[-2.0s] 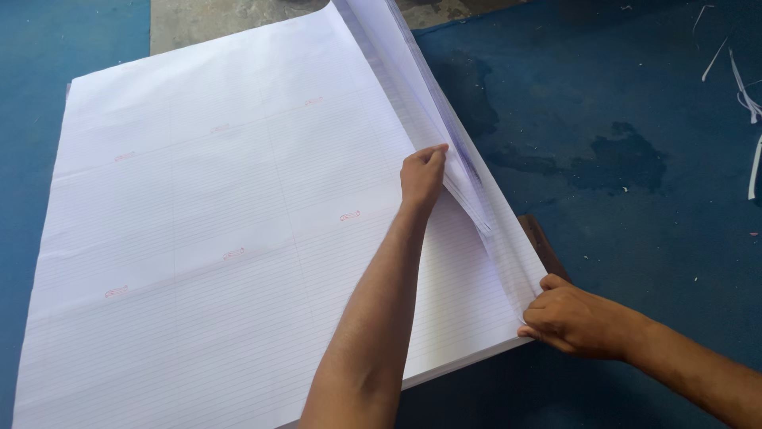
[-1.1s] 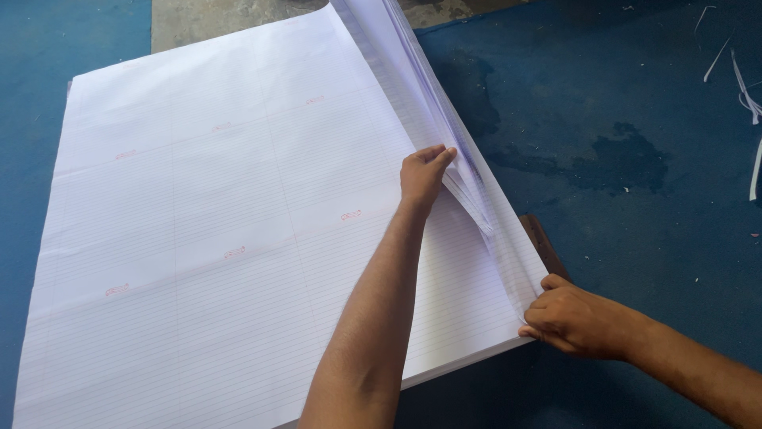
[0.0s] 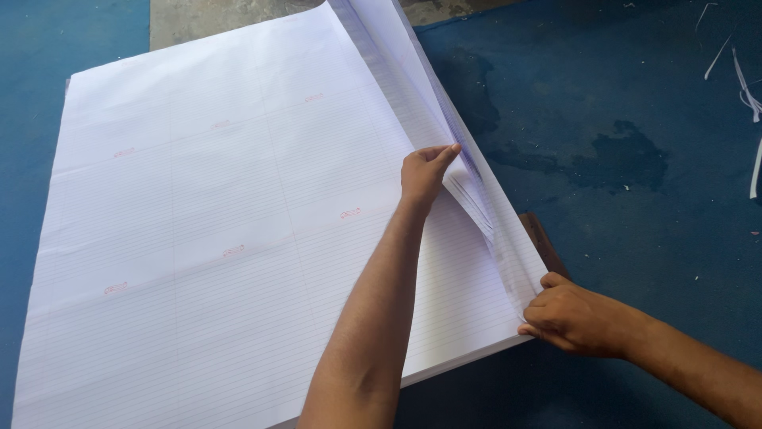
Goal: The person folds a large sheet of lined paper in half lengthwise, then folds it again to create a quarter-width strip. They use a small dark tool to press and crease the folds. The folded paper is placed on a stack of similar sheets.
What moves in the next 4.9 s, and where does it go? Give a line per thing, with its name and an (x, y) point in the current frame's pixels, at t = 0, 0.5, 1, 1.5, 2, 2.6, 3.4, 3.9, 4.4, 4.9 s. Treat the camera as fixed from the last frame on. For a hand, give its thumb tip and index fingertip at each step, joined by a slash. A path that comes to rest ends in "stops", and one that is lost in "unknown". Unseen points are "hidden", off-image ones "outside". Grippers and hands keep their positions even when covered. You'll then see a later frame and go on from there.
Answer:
large lined paper sheets: (256, 218) (260, 215) (264, 215) (280, 212) (277, 214) (296, 211) (309, 190) (313, 185) (315, 195) (332, 208)
left hand: (460, 145)/(452, 153) (447, 151)/(448, 157) (440, 152)/(443, 158) (443, 139)/(423, 125) (433, 138)/(423, 133) (517, 284)/(564, 320) (179, 344)/(199, 332) (46, 388)/(70, 370) (28, 356)/(47, 363) (83, 257)/(78, 260)
right hand: (520, 332)/(545, 342) (522, 330)/(546, 341) (522, 212)/(527, 230) (500, 210)/(496, 227) (516, 247)/(521, 225) (539, 234)/(537, 217) (546, 227)/(552, 214) (542, 225)/(547, 213) (532, 218)/(545, 214) (513, 153)/(525, 147)

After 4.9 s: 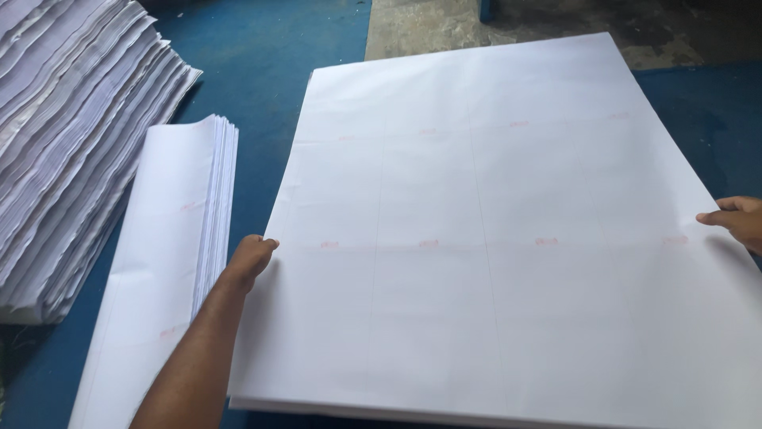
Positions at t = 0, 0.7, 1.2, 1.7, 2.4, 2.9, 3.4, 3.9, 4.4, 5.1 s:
large lined paper sheets: (486, 241) (487, 252) (486, 251) (480, 241) (479, 245) (474, 226) (475, 189) (477, 85) (472, 59) (460, 59)
left hand: (276, 242)/(266, 244) (299, 155)/(293, 152) (325, 123)/(321, 117) (335, 121)/(332, 116) (331, 111)/(331, 114) (311, 71)/(313, 77) outside outside outside outside
right hand: (698, 218)/(711, 214) (649, 125)/(682, 110) (633, 112)/(647, 105) (570, 119)/(562, 114) (573, 91)/(567, 84) (592, 2)/(604, 7) outside outside outside outside

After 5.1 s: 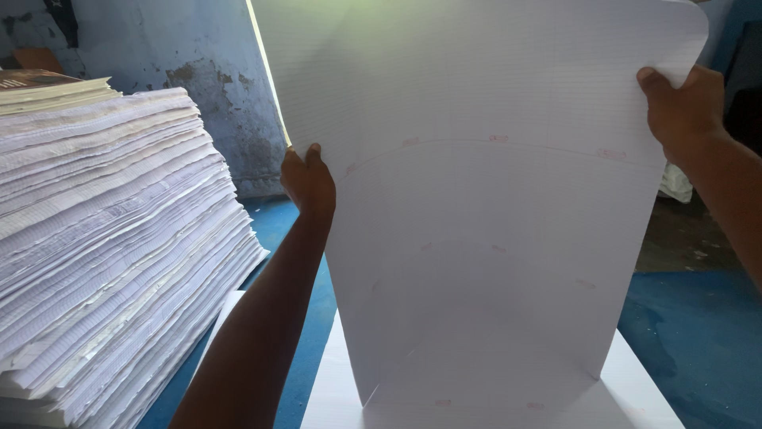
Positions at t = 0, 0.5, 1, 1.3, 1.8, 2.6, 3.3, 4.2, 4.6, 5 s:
large lined paper sheets: (470, 241) (466, 239) (460, 243) (466, 245) (473, 298) (469, 313) (470, 314) (476, 374) stops
left hand: (314, 146)/(311, 151) (319, 150)/(318, 155) (326, 147)/(323, 152) (324, 142)/(320, 147) (305, 129)/(294, 131) (317, 156)/(311, 156) (308, 137)/(300, 139) (355, 226)/(354, 227) (360, 242)/(356, 243) (354, 251)/(351, 255)
right hand: (646, 76)/(653, 82) (620, 84)/(621, 89) (601, 87)/(598, 103) (606, 69)/(609, 74) (603, 62)/(619, 59) (574, 103)/(592, 99) (577, 82)/(604, 76) (552, 203)/(560, 201) (555, 226)/(562, 223) (572, 243)/(586, 236)

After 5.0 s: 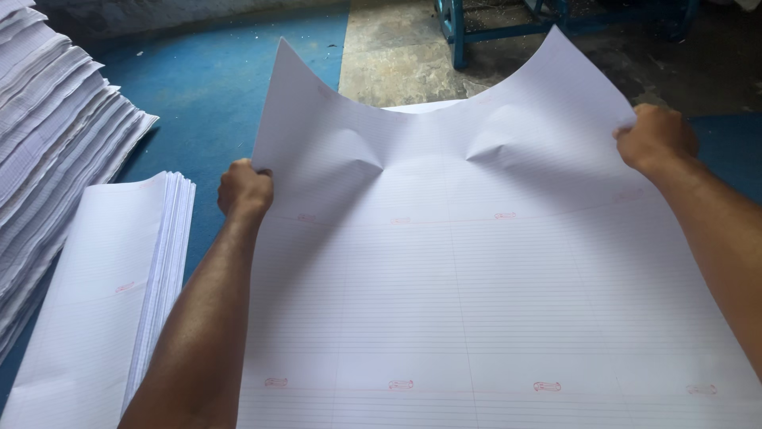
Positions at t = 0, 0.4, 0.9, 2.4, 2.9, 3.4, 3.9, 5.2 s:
large lined paper sheets: (467, 352) (472, 350) (473, 352) (510, 355) (558, 344) (533, 343) (509, 338) (511, 345)
left hand: (266, 173)/(262, 180) (270, 191)/(249, 187) (253, 246)/(244, 245) (268, 287)/(262, 282) (307, 272)/(301, 267) (316, 278)/(311, 272) (320, 275)/(310, 262) (385, 284)/(373, 295)
right hand: (616, 131)/(638, 116) (643, 181)/(661, 167) (660, 227)/(694, 217) (740, 284)/(742, 294) outside (652, 219)/(662, 223) (518, 260)/(521, 263) (394, 299)/(399, 306)

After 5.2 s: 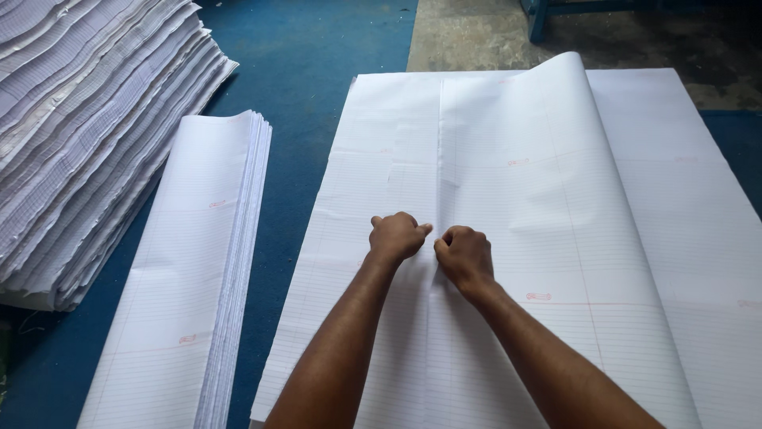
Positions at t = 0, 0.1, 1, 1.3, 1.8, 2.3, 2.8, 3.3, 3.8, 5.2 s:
large lined paper sheets: (548, 286) (545, 285) (514, 280) (496, 274) (487, 277) (484, 274) (488, 273) stops
left hand: (431, 227)/(417, 238) (439, 227)/(421, 246) (413, 219)/(407, 218) (387, 209)/(380, 208) (376, 214)/(369, 212) (378, 216)/(372, 215) (378, 218)/(371, 220) (374, 233)/(375, 237) (374, 233)/(369, 234) (376, 227)/(369, 225)
right hand: (439, 241)/(442, 248) (435, 237)/(438, 249) (506, 229)/(511, 210) (571, 219)/(599, 197) (572, 231)/(595, 209) (571, 227)/(588, 207) (570, 227)/(590, 208) (585, 208)/(595, 198) (578, 219)/(596, 200) (573, 221)/(598, 197)

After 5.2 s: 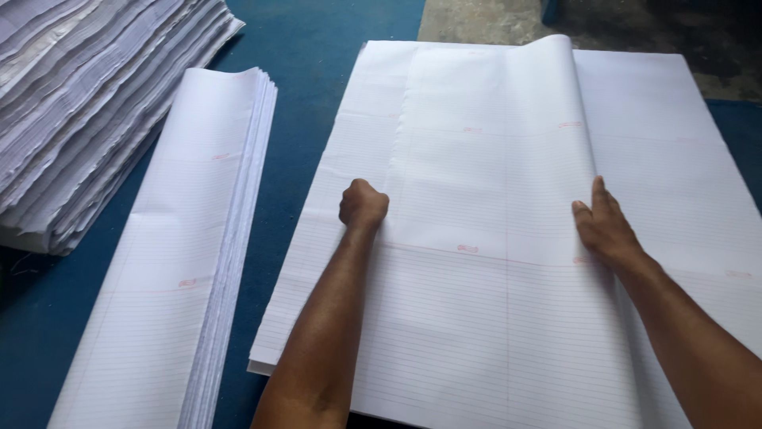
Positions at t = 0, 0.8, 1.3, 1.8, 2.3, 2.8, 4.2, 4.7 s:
large lined paper sheets: (491, 248) (488, 245) (481, 240) (471, 230) (472, 228) (471, 231) (478, 239) (478, 244)
small dark wooden creasing tool: hidden hidden hidden outside outside outside (626, 173) (570, 213)
left hand: (380, 199)/(373, 197) (435, 209)/(408, 196) (439, 201)/(422, 178) (462, 215)/(432, 179) (465, 214)/(451, 186) (464, 216)/(449, 183) (467, 219)/(466, 174) (488, 220)/(462, 186)
right hand: (577, 202)/(604, 179) (568, 197)/(586, 172) (566, 209)/(585, 178) (625, 223)/(635, 201) outside outside (617, 189)/(611, 161) (566, 226)/(557, 201)

